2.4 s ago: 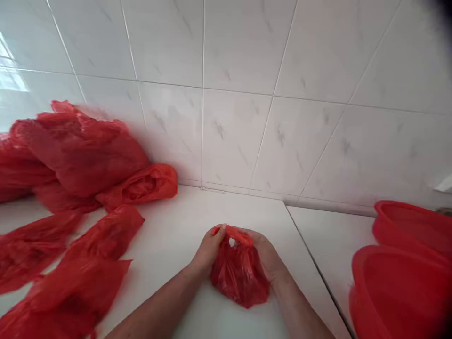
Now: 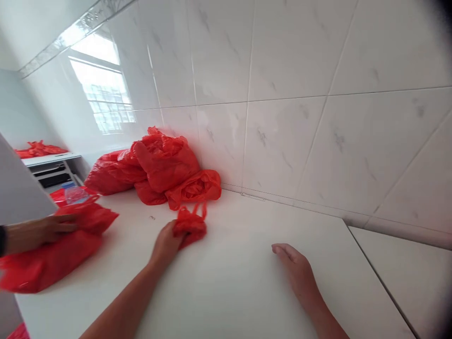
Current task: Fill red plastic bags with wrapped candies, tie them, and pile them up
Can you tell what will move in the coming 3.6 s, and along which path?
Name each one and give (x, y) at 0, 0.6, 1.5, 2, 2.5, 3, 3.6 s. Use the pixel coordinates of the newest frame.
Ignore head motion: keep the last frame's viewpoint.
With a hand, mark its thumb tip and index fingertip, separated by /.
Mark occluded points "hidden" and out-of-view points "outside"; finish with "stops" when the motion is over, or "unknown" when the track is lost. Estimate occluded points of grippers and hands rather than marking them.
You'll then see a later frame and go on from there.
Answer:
small filled red plastic bag: (192, 234) (120, 237) (119, 231) stops
red plastic bag: hidden hidden hidden hidden (202, 171) (255, 237) (255, 237)

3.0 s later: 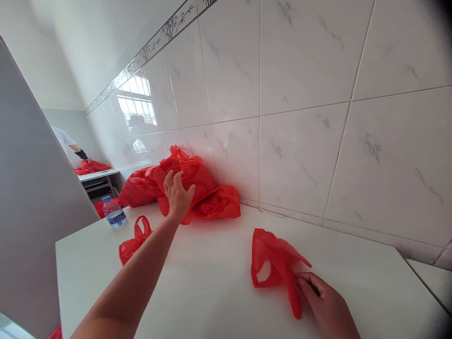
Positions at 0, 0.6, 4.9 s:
red bag stuffed with spare bags: (218, 203) (219, 202) (236, 216)
left hand: (194, 185)/(185, 172) (219, 206)/(218, 203) (262, 246)/(270, 240)

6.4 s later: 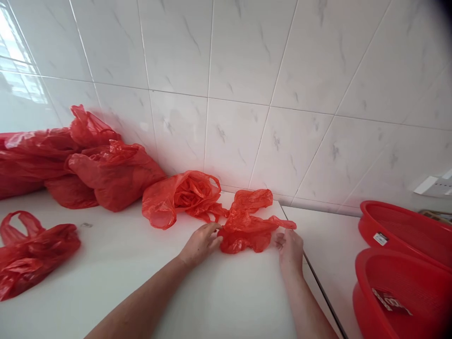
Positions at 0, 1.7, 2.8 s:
red plastic bag: (249, 234) (249, 258) (246, 252)
left hand: (217, 240)/(222, 231) (217, 243)/(218, 225) (248, 277)/(257, 277)
right hand: (283, 228)/(283, 232) (281, 245)/(280, 247) (272, 295)/(257, 279)

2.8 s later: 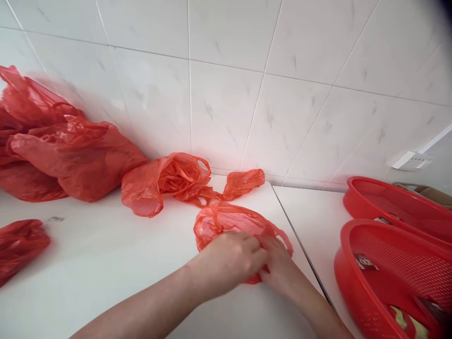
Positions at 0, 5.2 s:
red plastic bag: (239, 234) (244, 242)
handful of red and yellow candies: (403, 315) outside
left hand: (240, 258)/(250, 257) (224, 220)/(219, 211)
right hand: (264, 269)/(250, 257) outside

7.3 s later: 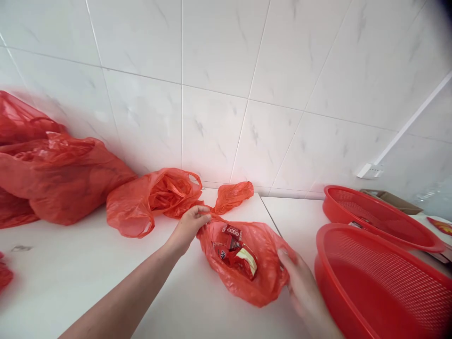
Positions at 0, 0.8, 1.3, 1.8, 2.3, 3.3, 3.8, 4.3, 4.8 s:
red plastic bag: (244, 261) (239, 229) (239, 240) (237, 242) (236, 240) (238, 241) (185, 261) (81, 299) (51, 271)
left hand: (214, 214)/(210, 212) (208, 183)/(215, 170) (226, 204)/(229, 208) (223, 209)/(226, 209) (216, 212)/(219, 211) (205, 262)/(211, 265) unknown
right hand: (278, 248)/(276, 243) (282, 176)/(276, 187) (223, 221)/(222, 212) (232, 215)/(230, 210) (233, 214)/(224, 197) (241, 209)/(237, 208) unknown

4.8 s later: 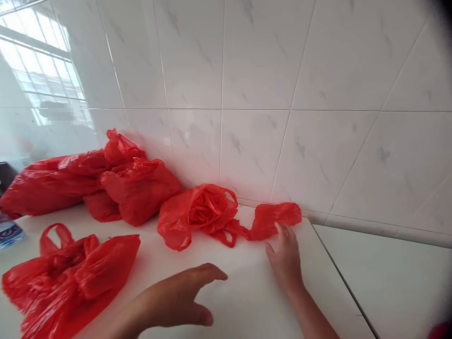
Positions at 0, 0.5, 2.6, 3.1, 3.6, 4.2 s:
red plastic bag: (274, 218) (267, 224) (278, 303) (276, 338) outside outside
left hand: (205, 320)/(224, 274) (246, 263)/(246, 233) (238, 236)/(234, 240) (248, 314)/(264, 312) (257, 338)/(260, 327) (272, 334)/(271, 335)
right hand: (270, 242)/(274, 225) (273, 247)/(265, 245) outside outside (313, 306)/(305, 329) outside/(293, 311)

